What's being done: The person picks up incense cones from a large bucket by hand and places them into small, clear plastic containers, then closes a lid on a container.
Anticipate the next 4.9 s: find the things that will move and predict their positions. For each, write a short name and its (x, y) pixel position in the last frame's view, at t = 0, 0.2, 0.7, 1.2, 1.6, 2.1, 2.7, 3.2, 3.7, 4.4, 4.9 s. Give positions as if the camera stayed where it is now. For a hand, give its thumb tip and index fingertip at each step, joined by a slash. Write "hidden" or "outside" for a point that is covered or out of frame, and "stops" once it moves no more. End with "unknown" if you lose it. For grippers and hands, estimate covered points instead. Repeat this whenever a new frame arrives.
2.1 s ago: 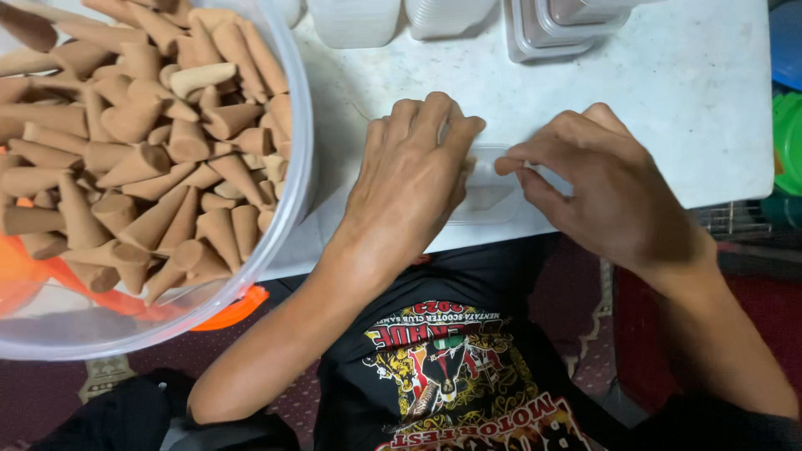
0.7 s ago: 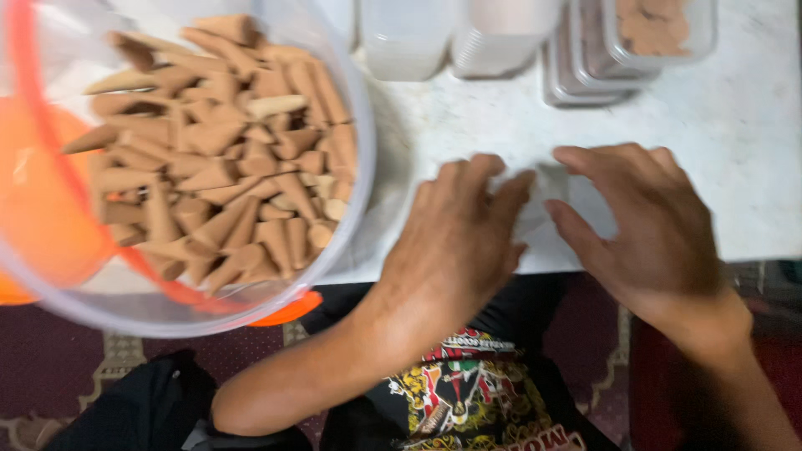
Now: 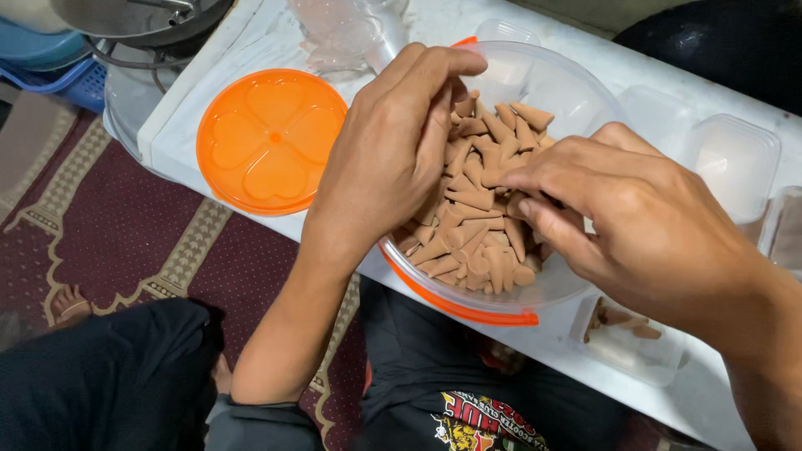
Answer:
left hand: (434, 100)/(478, 68) (399, 106)/(469, 53) (411, 114)/(473, 69) (417, 113)/(473, 78) (416, 118)/(479, 79) (443, 128)/(489, 94) (441, 130)/(485, 101) (454, 127)/(485, 106) (446, 137)/(481, 113) (449, 133)/(483, 112) (409, 126)/(475, 63)
right hand: (528, 207)/(503, 180) (472, 224)/(422, 209) (504, 217)/(483, 225) (469, 252)/(443, 228) (526, 204)/(505, 182) (545, 189)/(532, 171) (521, 223)/(543, 228) (502, 282)/(512, 271) (519, 279)/(520, 277) (527, 219)/(492, 194) (446, 253)/(424, 252)

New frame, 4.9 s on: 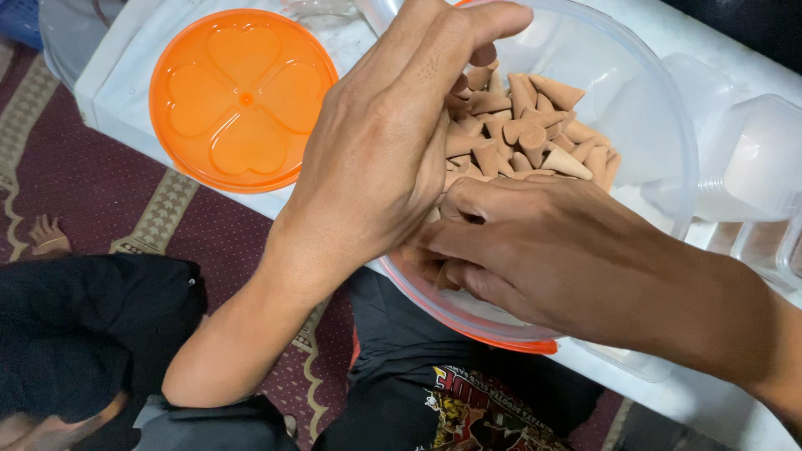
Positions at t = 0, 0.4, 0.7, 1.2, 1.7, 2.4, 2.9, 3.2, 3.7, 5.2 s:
left hand: (414, 110)/(515, 27) (429, 103)/(518, 53) (454, 87)/(524, 71) (573, 194)/(576, 195) (517, 228)/(544, 188) (570, 155)/(594, 131) (609, 158)/(586, 160) (583, 154)/(573, 150) (491, 156)/(518, 183) (475, 176)/(502, 163)
right hand: (452, 263)/(426, 261) (436, 263)/(447, 266) (524, 219)/(549, 240) (676, 229)/(644, 214) (691, 220)/(644, 211) (736, 198)/(691, 186) (762, 192)/(708, 182) (769, 202)/(720, 195) (780, 189)/(731, 182) (589, 215)/(533, 166)

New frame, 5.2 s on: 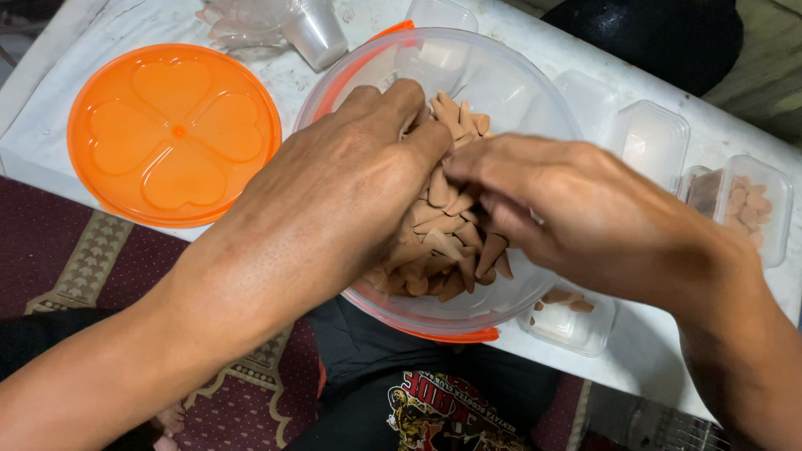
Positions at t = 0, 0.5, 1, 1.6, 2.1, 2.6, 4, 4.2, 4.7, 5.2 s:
pale beige incense cone: (441, 244) (449, 251) (522, 225) (656, 338) (576, 293) (573, 293) hidden hidden hidden hidden
brown incense cone: hidden hidden hidden hidden hidden hidden hidden hidden (505, 210) (674, 311)
left hand: (398, 184)/(420, 171) (446, 276)/(427, 240) (489, 235)/(466, 226) (631, 333)/(666, 318) (572, 278)/(583, 274) (571, 280)/(579, 275) (431, 160)/(426, 136) (424, 153)/(419, 140) (438, 156)/(460, 139) (692, 326)/(645, 331)
right hand: (499, 209)/(448, 172) (443, 278)/(485, 254) (547, 233)/(523, 222) (666, 350)/(659, 330) (575, 311)/(572, 293) (574, 315)/(570, 304) (462, 210)/(436, 192) (460, 210)/(434, 189) (523, 216)/(515, 202) (692, 323)/(696, 315)

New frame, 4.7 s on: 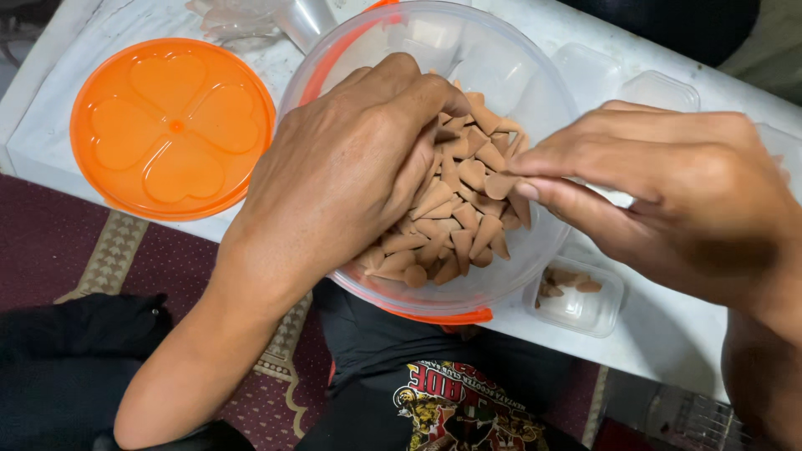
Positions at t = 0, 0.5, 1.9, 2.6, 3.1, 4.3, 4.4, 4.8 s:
brown incense cone: (501, 185) (690, 289) (611, 276) hidden hidden hidden hidden hidden
brown incense cone: hidden hidden hidden hidden hidden (433, 200) (426, 198) (416, 207)
left hand: (428, 131)/(451, 113) (709, 303)/(657, 311) (613, 328)/(630, 292) (406, 87)/(403, 82) (385, 120)/(398, 102) (388, 108)/(396, 94) (393, 109)/(398, 92) (391, 107)/(403, 96)
right hand: (520, 192)/(512, 177) (710, 301)/(714, 293) (623, 292)/(623, 278) (462, 214)/(440, 202) (421, 252)/(441, 238) (460, 191)/(483, 206) (460, 186)/(455, 196) (439, 207)/(424, 199)

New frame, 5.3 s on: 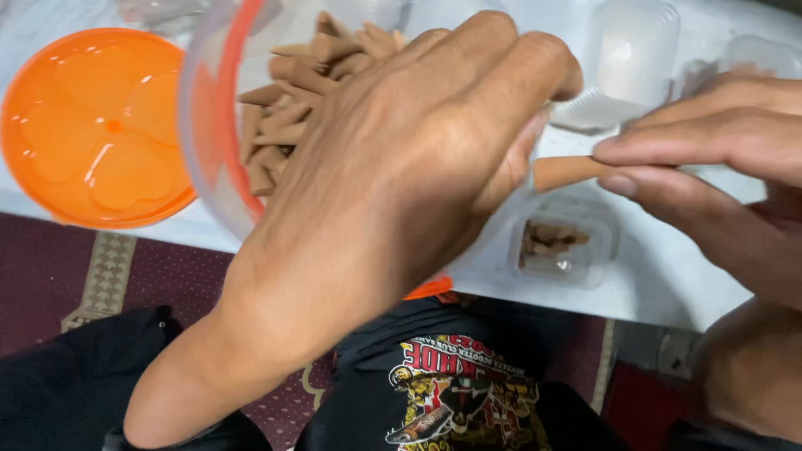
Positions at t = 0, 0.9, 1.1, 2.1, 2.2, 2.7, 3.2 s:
brown incense cone: (570, 170) (591, 250) (590, 243) (603, 238) (609, 234) (596, 234) (589, 242)
left hand: (527, 108)/(538, 96) (590, 240)/(593, 235) (587, 241)/(569, 243) (596, 247)/(593, 236) (591, 249)/(582, 242) (569, 251)/(572, 244) (562, 243)/(564, 241)
right hand: (607, 181)/(599, 147) (600, 249)/(604, 261) (597, 241)/(606, 259) (613, 252)/(613, 236) (623, 248)/(622, 235) (601, 252)/(600, 249) (602, 250)/(601, 250)

